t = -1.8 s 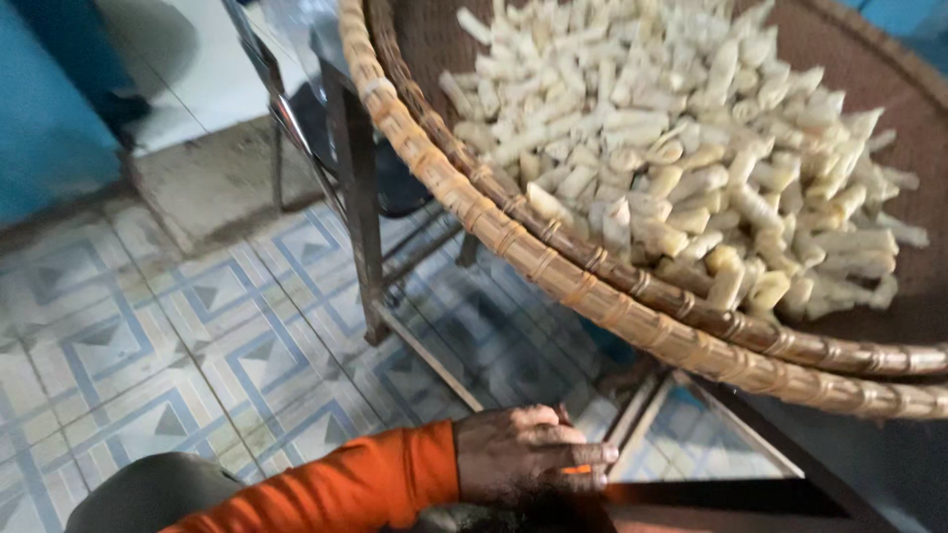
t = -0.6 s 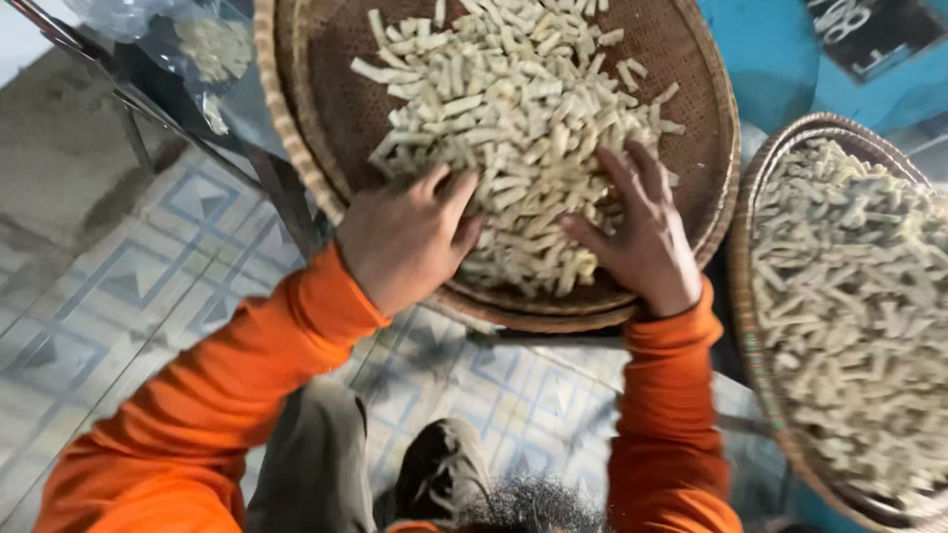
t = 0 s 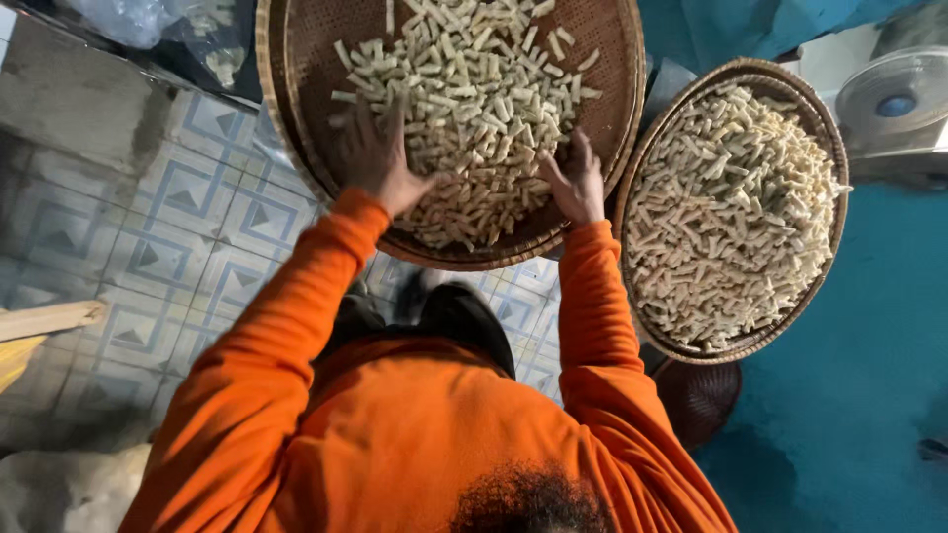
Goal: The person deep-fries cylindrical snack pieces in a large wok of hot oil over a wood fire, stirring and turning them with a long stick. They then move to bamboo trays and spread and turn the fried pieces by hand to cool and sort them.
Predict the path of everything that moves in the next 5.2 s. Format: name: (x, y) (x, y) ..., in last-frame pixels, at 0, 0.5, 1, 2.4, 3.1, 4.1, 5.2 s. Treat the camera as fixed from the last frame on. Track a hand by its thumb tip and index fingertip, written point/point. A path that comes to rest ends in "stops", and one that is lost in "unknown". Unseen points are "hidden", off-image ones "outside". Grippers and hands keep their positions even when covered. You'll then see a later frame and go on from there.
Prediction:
handful of fried snack pieces: hidden (481, 102) (529, 102) hidden hidden hidden hidden
handful of fried snack pieces: hidden hidden hidden (471, 105) (467, 115) (780, 237) hidden
left hand: (442, 176)/(392, 94) (469, 145)/(456, 86) (493, 125)/(515, 47) (426, 150)/(441, 58) (456, 165)/(471, 72) (714, 259)/(790, 198) unknown
right hand: (541, 158)/(573, 129) (498, 153)/(516, 104) (546, 168)/(555, 123) (492, 126)/(531, 83) (477, 136)/(498, 112) (794, 237)/(826, 225) (512, 49)/(546, 4)

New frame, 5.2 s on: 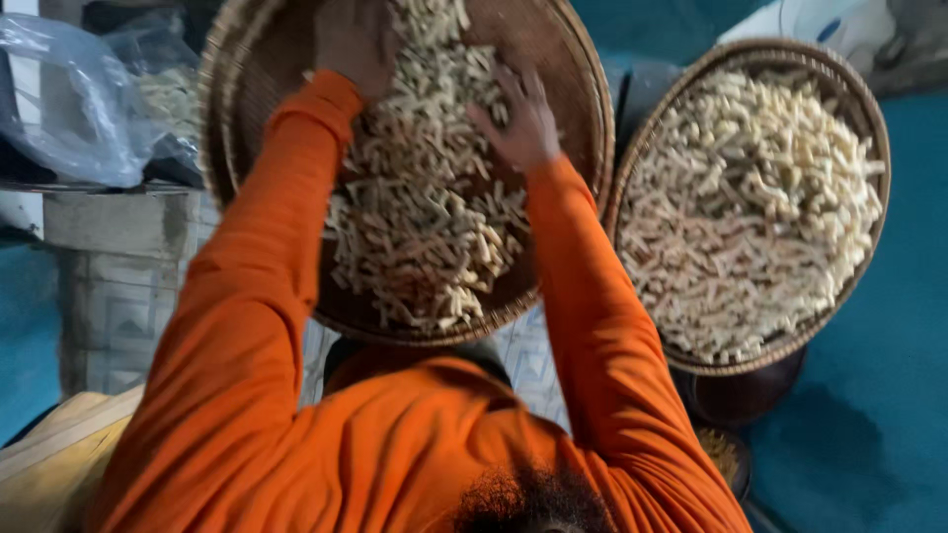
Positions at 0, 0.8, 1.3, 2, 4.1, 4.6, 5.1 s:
round woven bamboo tray: (422, 155) (422, 155) (422, 155) (422, 155) (422, 155) (400, 200) (411, 208)
handful of fried snack pieces: hidden hidden (427, 220) (458, 224) hidden hidden hidden
right hand: (466, 106)/(490, 51) (433, 160)/(449, 127) (445, 257)/(475, 192) (445, 258)/(478, 196) (629, 320)/(644, 307) (569, 254)/(591, 245) (586, 231)/(614, 210)

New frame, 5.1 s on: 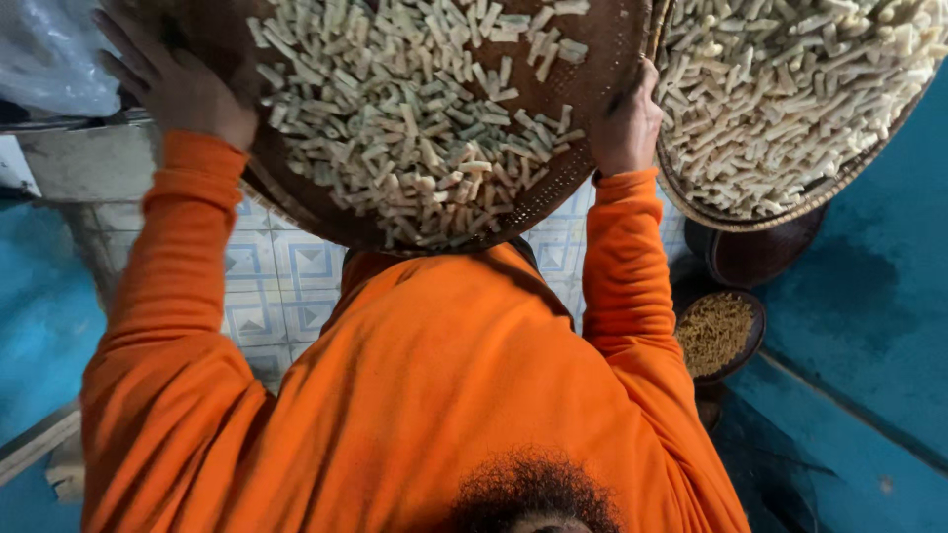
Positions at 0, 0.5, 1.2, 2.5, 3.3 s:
round woven bamboo tray: (415, 81) (482, 63) (391, 62) (391, 66) (408, 66)
left hand: (228, 79)/(159, 39) (280, 49)/(252, 40) (140, 18)/(145, 6) (179, 72)/(157, 42) (397, 51)/outside
right hand: (613, 81)/(645, 50) (679, 71)/(694, 55) (621, 60)/(635, 39) (600, 66)/(615, 41) (374, 13)/outside

